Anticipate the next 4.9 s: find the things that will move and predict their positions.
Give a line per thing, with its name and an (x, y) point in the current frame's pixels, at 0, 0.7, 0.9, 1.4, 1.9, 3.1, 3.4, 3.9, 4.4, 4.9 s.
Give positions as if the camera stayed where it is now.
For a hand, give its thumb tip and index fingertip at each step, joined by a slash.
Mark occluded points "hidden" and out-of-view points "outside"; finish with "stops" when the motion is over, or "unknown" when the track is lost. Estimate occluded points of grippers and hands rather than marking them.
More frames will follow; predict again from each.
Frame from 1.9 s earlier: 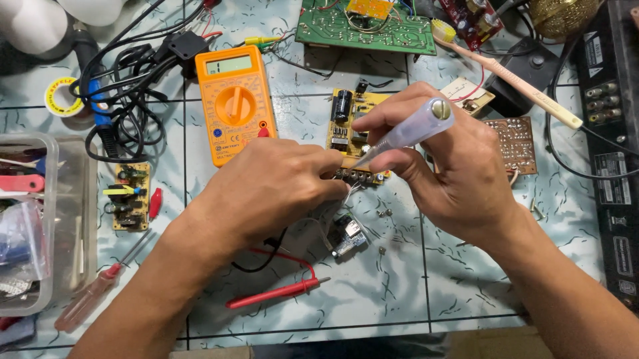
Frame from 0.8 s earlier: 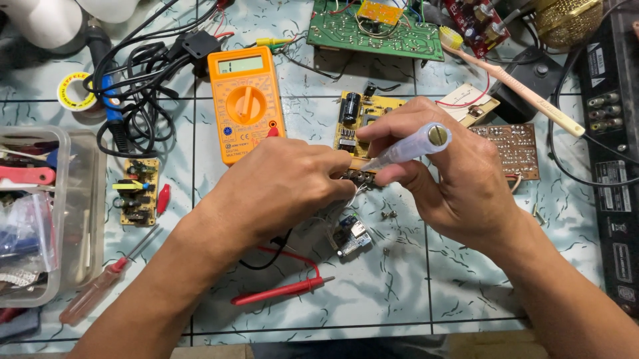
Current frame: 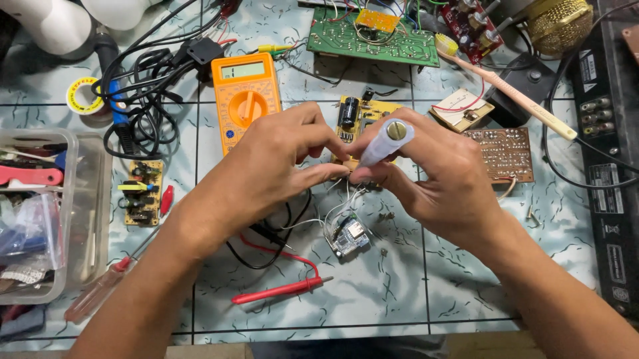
translucent tester screwdriver with brass cap: (382, 146) (389, 153) (391, 155) (395, 151) (390, 155) (389, 142) (385, 142) (361, 142) (388, 143) (369, 152)
left hand: (348, 173)/(345, 159) (366, 185)/(347, 178) (359, 181)/(357, 164) (356, 178)/(346, 174) (342, 189)/(332, 177) (347, 193)/(328, 193) (346, 195)/(339, 193) (343, 194)/(343, 194) (342, 199)/(338, 197) (342, 197)/(334, 195)
right hand: (359, 167)/(358, 162) (353, 176)/(350, 159) (348, 189)/(359, 153) (363, 172)/(347, 161) (343, 191)/(377, 165) (355, 173)/(362, 158) (345, 174)/(355, 163) (349, 178)/(362, 174) (357, 172)/(355, 164) (360, 176)/(357, 165)

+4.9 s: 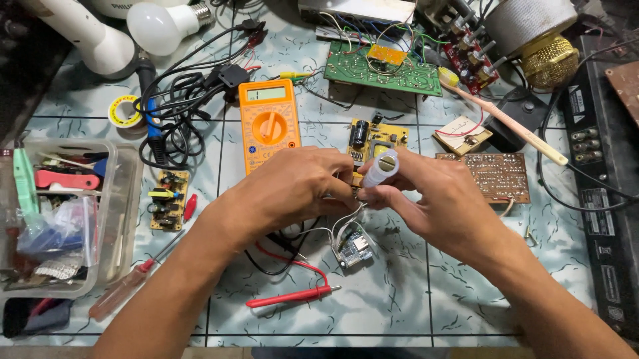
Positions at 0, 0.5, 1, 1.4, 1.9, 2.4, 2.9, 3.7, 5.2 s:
translucent tester screwdriver with brass cap: (379, 171) (397, 164) (400, 177) (398, 173) (390, 175) (392, 169) (394, 158) (396, 179) (383, 172)
left hand: (352, 210)/(345, 208) (351, 211)/(348, 208) (358, 213)/(352, 209) (359, 214)/(355, 210) (356, 211)/(356, 209) (354, 214)/(352, 210) (353, 214)/(354, 212) (346, 196)/(348, 198) (367, 170)/(387, 164)
right hand: (370, 192)/(368, 181) (360, 189)/(369, 178) (356, 200)/(369, 183) (360, 191)/(372, 189) (358, 197)/(371, 186) (374, 195)/(370, 190) (368, 193)/(366, 170) (357, 202)/(389, 194) (374, 194)/(361, 181)

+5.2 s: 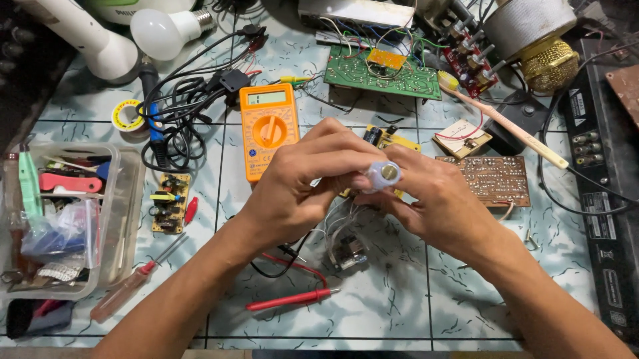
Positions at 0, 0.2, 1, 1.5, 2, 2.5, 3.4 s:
left hand: (364, 174)/(384, 168) (388, 209)/(392, 164) (388, 198)/(375, 167) (384, 203)/(378, 176) (366, 175)/(394, 172) (383, 198)/(385, 169) (395, 227)/(391, 170)
right hand: (373, 197)/(359, 185) (370, 192)/(369, 191) (377, 205)/(382, 174) (379, 206)/(376, 150) (369, 213)/(367, 183) (371, 192)/(378, 178) (366, 203)/(366, 184)

